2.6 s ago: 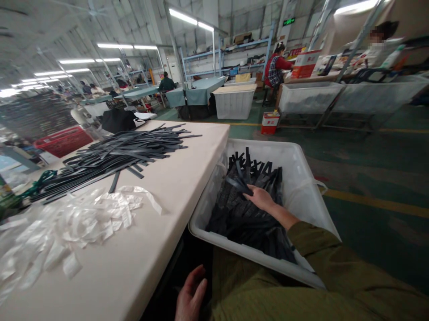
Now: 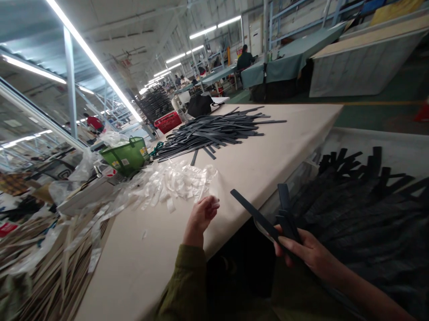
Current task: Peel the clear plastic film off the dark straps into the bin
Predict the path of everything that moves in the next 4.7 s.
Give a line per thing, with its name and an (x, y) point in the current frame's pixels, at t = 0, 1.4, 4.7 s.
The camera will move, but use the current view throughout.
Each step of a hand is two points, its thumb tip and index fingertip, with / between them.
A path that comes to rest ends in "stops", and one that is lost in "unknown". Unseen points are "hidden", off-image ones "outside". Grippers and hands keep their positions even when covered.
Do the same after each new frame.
bunch of dark straps: (287, 227) (292, 288) (330, 276)
dark strap: (258, 217) (249, 270) (252, 272)
clear plastic film sleeve: (211, 192) (212, 216) (195, 239)
left hand: (213, 196)/(215, 200) (211, 218)/(213, 223) (269, 282)/(268, 281)
right hand: (278, 237)/(272, 239) (281, 294)/(294, 312) (303, 270)/(298, 269)

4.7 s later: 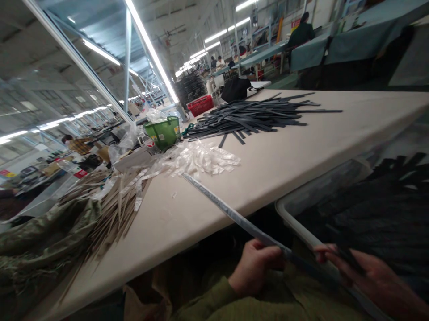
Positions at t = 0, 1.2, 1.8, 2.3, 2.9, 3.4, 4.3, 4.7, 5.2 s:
bunch of dark straps: (349, 260) hidden (372, 215) outside outside (331, 224) (258, 218) (277, 210) (260, 204)
dark strap: (265, 239) (243, 263) (305, 253) (364, 245) hidden hidden hidden hidden hidden
clear plastic film sleeve: (218, 202) (271, 288) (303, 268) (347, 255) hidden hidden hidden hidden hidden
clear plastic film sleeve: hidden hidden hidden hidden hidden hidden hidden (194, 168) (214, 190)
left hand: (282, 247)/(279, 249) (217, 187)/(218, 182) (310, 255)/(312, 240) (318, 270)/(322, 266) (266, 250)/(259, 233) (265, 255)/(259, 239) (239, 212)/(242, 216) (203, 180)/(199, 177) (220, 211)/(222, 212)

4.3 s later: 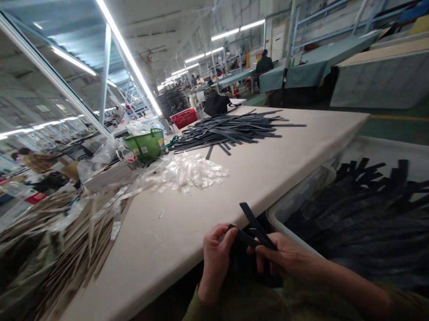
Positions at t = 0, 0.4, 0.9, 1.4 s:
bunch of dark straps: (256, 234) (272, 222) (255, 217) (222, 220)
clear plastic film sleeve: hidden (184, 184) (207, 207) (220, 234)
left hand: (237, 229)/(240, 233) (195, 195)/(190, 192) (215, 229)/(218, 229) (224, 248)/(229, 245)
right hand: (254, 246)/(252, 258) (264, 230)/(262, 241) (249, 227)/(244, 237) (221, 234)/(221, 237)

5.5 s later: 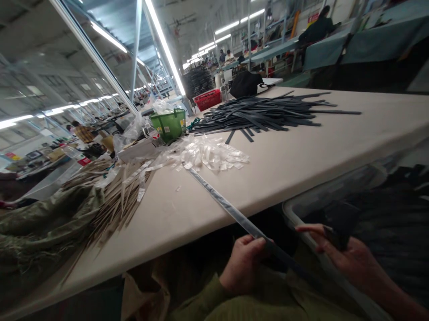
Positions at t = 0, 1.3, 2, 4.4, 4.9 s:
bunch of dark straps: (339, 236) (402, 278) (371, 229) hidden hidden
dark strap: (255, 232) (253, 268) (315, 246) hidden hidden
clear plastic film sleeve: (214, 193) (285, 299) (313, 252) hidden hidden
left hand: (273, 246)/(277, 249) (222, 192)/(225, 187) (321, 263)/(318, 259) unknown
right hand: (307, 241)/(298, 245) (351, 278)/(338, 280) (336, 234)/(316, 232) unknown

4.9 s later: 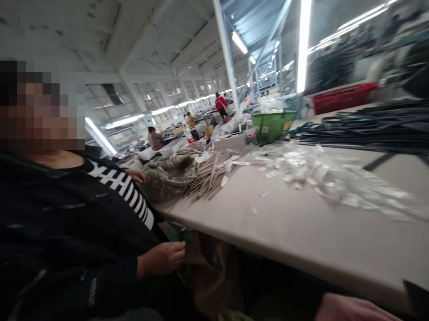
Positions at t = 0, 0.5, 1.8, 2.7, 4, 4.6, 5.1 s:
bunch of dark straps: hidden hidden outside hidden (422, 274) outside outside
clear plastic film sleeve: hidden hidden (343, 251) (319, 233) (376, 298) (384, 296) (362, 269)

